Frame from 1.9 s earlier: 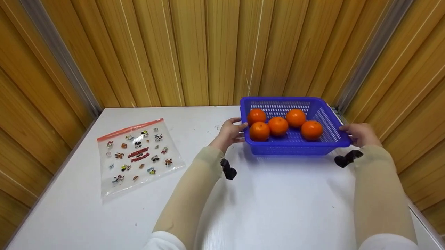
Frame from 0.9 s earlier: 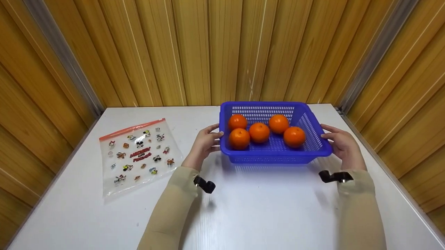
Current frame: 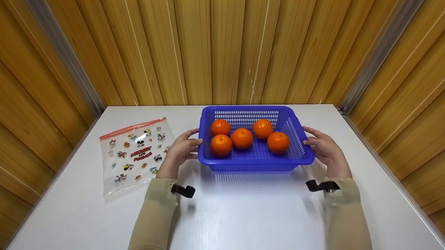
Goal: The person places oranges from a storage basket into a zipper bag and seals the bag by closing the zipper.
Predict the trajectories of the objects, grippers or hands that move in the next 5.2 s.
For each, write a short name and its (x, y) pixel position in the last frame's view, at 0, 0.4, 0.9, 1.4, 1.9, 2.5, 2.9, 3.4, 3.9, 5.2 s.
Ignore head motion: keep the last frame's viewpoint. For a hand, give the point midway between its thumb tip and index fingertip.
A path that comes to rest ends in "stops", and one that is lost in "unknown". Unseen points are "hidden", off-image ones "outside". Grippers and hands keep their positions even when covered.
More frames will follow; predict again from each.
blue plastic basket: (254, 139) (246, 142) (239, 146) stops
clear cartoon-print zipper bag: (140, 157) (140, 157) (140, 157) (140, 157) (140, 157) (133, 161) (126, 166) (124, 170) (113, 171) (117, 168)
left hand: (205, 137) (196, 140) (188, 146) (188, 147) (155, 144) (142, 155) (138, 168) (147, 153) (142, 160) (151, 149)
right hand: (307, 136) (299, 138) (292, 143) stops

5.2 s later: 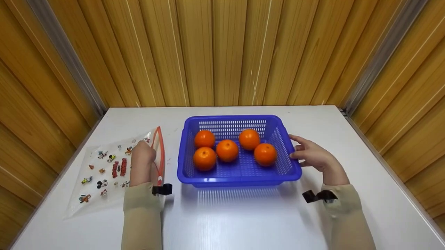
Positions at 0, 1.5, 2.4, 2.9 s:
clear cartoon-print zipper bag: (118, 171) (144, 158) (167, 147) (163, 145)
left hand: (152, 152) (171, 137) (161, 131) (146, 128)
right hand: (293, 147) (192, 137) (197, 141) (205, 140)

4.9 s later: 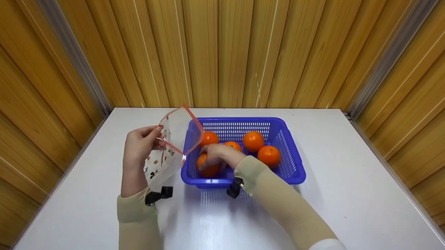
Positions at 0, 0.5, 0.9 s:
orange: (208, 165) (208, 155) (213, 143)
right hand: (204, 164) (206, 155) (212, 141)

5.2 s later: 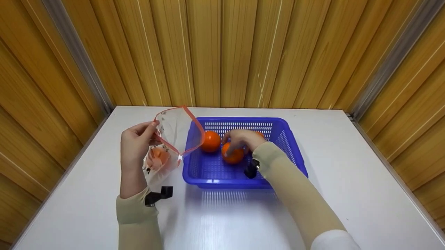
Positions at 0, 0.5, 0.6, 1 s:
orange: (233, 153) (232, 150) (230, 147) (221, 130)
right hand: (228, 152) (227, 148) (226, 146) (219, 127)

